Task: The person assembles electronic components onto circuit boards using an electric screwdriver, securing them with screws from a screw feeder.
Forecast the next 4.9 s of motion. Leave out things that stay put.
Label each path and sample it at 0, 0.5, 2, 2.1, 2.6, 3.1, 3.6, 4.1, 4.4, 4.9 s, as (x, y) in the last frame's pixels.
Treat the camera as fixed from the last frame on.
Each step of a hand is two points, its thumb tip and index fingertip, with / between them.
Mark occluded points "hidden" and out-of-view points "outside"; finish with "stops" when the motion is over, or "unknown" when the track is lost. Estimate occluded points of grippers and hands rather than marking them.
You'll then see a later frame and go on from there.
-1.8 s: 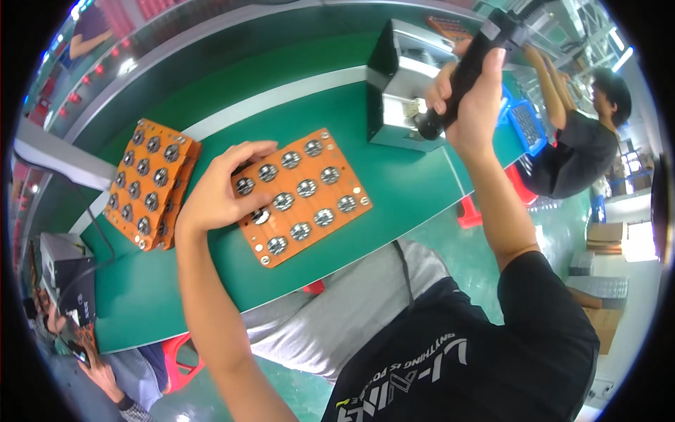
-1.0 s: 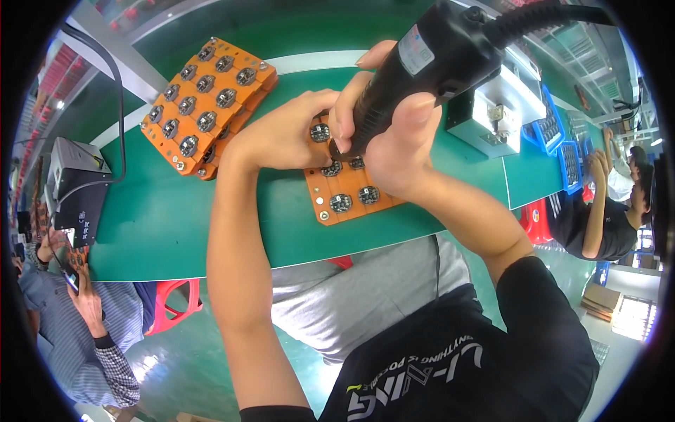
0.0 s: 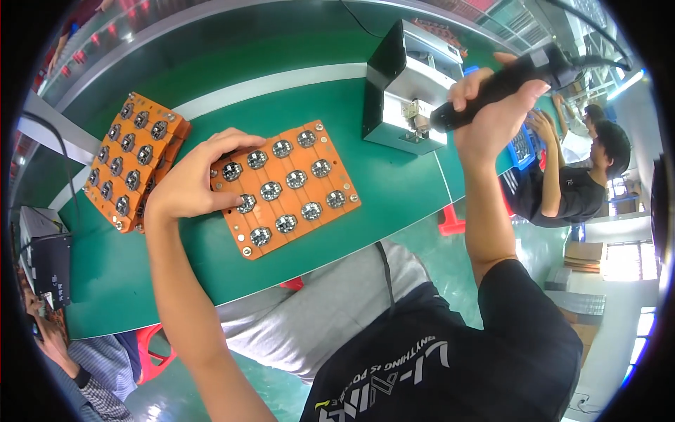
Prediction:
black electric screwdriver: (501, 87) (501, 80) (190, 110) (184, 121) (507, 65) (494, 75) (391, 48) (362, 45) (340, 43) (511, 87)
right hand: (550, 86)/(492, 55) (545, 78)/(495, 57) (164, 162)/(177, 136) (159, 175)/(166, 126) (549, 66)/(489, 36) (525, 66)/(473, 53) (424, 47)/(359, 37) (356, 46)/(324, 42) (312, 50)/(310, 41) (552, 115)/(493, 50)

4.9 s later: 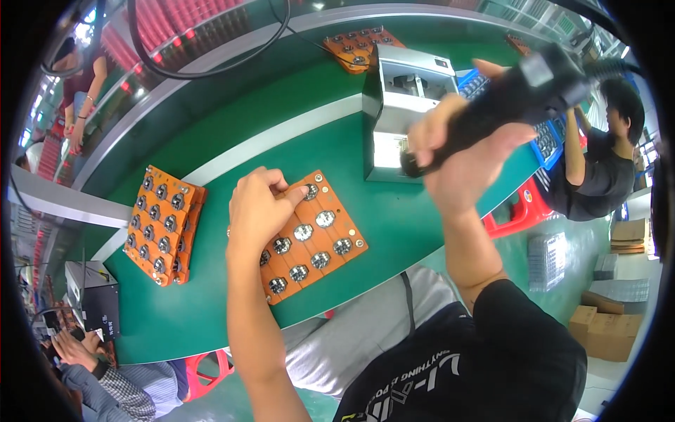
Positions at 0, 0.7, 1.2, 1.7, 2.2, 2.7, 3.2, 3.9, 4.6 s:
black electric screwdriver: (496, 109) (450, 92) (326, 116) (303, 112) (502, 100) (450, 99) (299, 127) (288, 114) (460, 95)
left hand: (302, 191)/(279, 198) (299, 192)/(285, 196) (296, 193)/(285, 199) (281, 200)/(279, 198) (281, 201)/(277, 196) (283, 197)/(281, 193) (281, 199)/(280, 196) (283, 199)/(281, 195) (279, 202)/(280, 197)
right hand: (547, 140)/(472, 61) (483, 85)/(420, 65) (320, 122)/(301, 99) (279, 132)/(278, 114) (544, 103)/(485, 62) (486, 96)/(422, 75) (291, 154)/(276, 113) (269, 117)/(265, 98) (481, 75)/(440, 70)

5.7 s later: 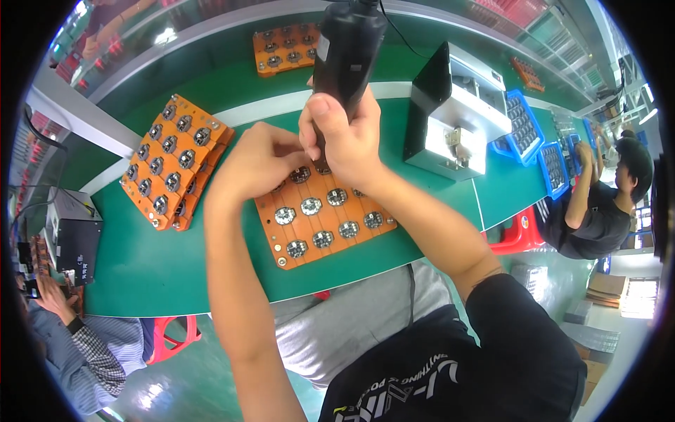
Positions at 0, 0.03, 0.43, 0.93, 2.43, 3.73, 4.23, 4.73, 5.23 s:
black electric screwdriver: (341, 76) (343, 73) (437, 79) (539, 118) (333, 81) (531, 103) (543, 116) (466, 104) (330, 88)
left hand: (301, 162)/(303, 157) (299, 162)/(300, 157) (295, 171)/(292, 164) (298, 169)/(293, 164) (290, 169)/(293, 165) stops
right hand: (311, 94)/(310, 78) (312, 91)/(311, 76) (472, 81)/(431, 41) (568, 117)/(534, 89) (316, 103)/(305, 66) (568, 109)/(517, 63) (573, 124)/(537, 87) (512, 105)/(446, 67) (338, 84)/(307, 70)

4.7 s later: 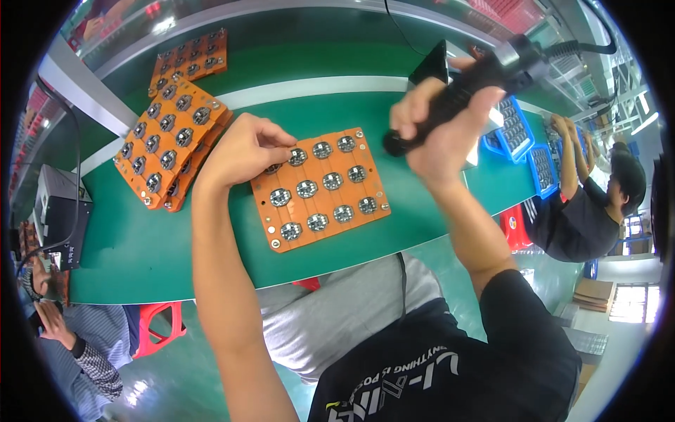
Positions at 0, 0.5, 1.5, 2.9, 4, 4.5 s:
black electric screwdriver: (464, 93) (340, 69) (453, 74) (309, 75) (492, 91) (520, 105)
left hand: (289, 154)/(290, 146) (288, 155)/(293, 146) (278, 156)/(283, 142) (267, 158)/(279, 143) (261, 160)/(276, 144) (260, 162)/(275, 145)
right hand: (506, 94)/(446, 60) (351, 61)/(317, 54) (495, 78)/(439, 33) (292, 79)/(295, 58) (525, 91)/(476, 55) (546, 101)/(515, 80)

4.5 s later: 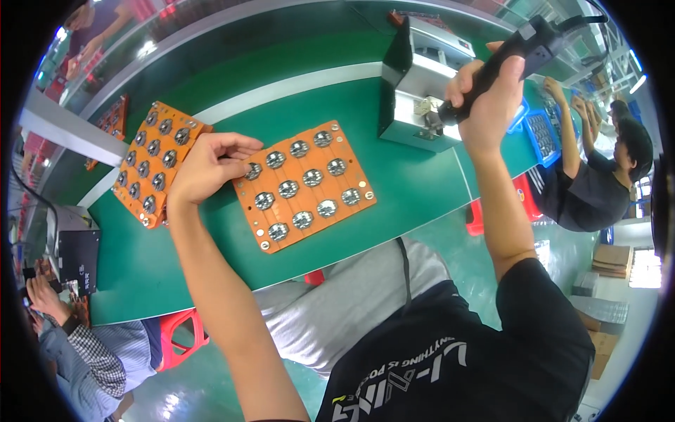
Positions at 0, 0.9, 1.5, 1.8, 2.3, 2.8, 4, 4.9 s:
black electric screwdriver: (498, 70) (249, 94) (197, 96) (251, 59) (538, 28) (562, 67) (567, 61) (511, 67)
orange tray of circuit boards: (301, 185) (305, 184) (299, 184) (300, 184) (289, 112) (263, 52) hidden (202, 66)
orange tray of circuit boards: (413, 18) (413, 18) (413, 18) (413, 18) (413, 18) (413, 18) (323, 19) (309, 161)
left hand: (246, 167)/(259, 148) (247, 165)/(250, 157) (233, 154)/(231, 136) (294, 228)/(228, 186) (306, 166)/(241, 148) (264, 76)/(224, 59) (241, 62)/(247, 69) (244, 207)/(258, 213)
right hand: (525, 60)/(489, 43) (239, 82)/(232, 76) (180, 134)/(186, 109) (230, 84)/(240, 53) (597, 27)/outside (591, 78)/(576, 48) (600, 77)/(587, 44) (534, 75)/(487, 49)

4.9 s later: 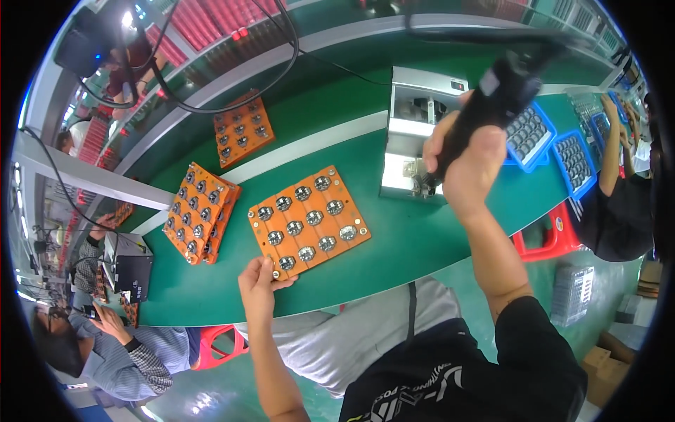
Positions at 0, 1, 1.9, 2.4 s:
black electric screwdriver: (483, 118) (474, 190) (498, 212) (477, 185)
left hand: (263, 254)/(276, 258) (328, 268)/(317, 259) (338, 271)/(319, 253) (328, 287)/(308, 281)
right hand: (504, 128)/(460, 97) (519, 203)/(465, 149) (526, 217)/(492, 199) (478, 180)/(489, 158)

